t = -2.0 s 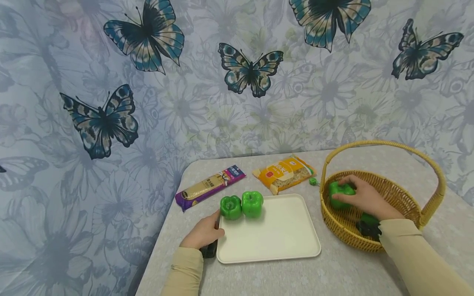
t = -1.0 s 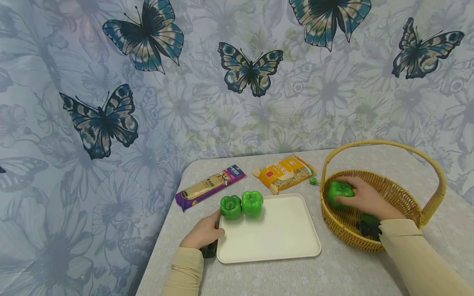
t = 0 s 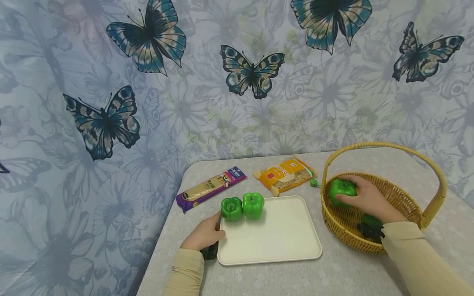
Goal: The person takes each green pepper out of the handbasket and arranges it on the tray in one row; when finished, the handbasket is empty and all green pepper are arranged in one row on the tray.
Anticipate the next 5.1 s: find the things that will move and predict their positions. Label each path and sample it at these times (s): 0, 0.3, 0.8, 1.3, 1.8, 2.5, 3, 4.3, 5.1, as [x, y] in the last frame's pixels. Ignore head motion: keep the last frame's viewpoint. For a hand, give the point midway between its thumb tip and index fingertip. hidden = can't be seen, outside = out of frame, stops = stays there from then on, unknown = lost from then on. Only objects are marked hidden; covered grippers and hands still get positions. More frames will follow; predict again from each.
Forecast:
green bell pepper: [343, 192] [346, 189] [332, 195] [294, 202] [279, 203] [274, 205] stops
green bell pepper: [373, 223] [373, 223] [373, 223] [373, 223] [373, 223] [373, 223] [373, 223] [373, 223] [362, 211]
right hand: [331, 186] [334, 182] [320, 189] [282, 199] [267, 200] [263, 202] [263, 200] [349, 204] [337, 191]

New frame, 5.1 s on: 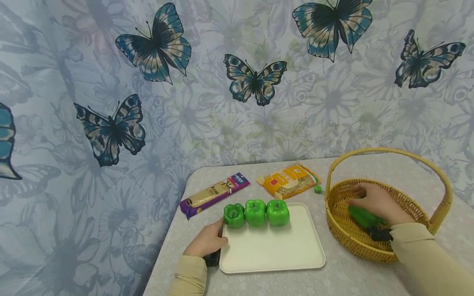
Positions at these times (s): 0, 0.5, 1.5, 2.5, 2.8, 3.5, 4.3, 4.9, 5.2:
green bell pepper: [366, 218] [363, 215] [354, 210] [353, 208] [352, 207] [348, 202] [345, 202] [347, 203] [349, 199]
right hand: [342, 197] [340, 195] [337, 202] [336, 199] [336, 196] [339, 201] [331, 197] [333, 196] [335, 192]

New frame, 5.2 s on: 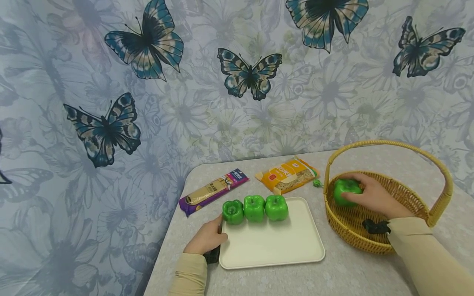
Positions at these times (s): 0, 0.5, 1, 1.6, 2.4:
green bell pepper: [347, 192] [345, 196] [320, 200] [302, 203] [300, 205]
right hand: [334, 186] [330, 191] [307, 195] [289, 199] [288, 200]

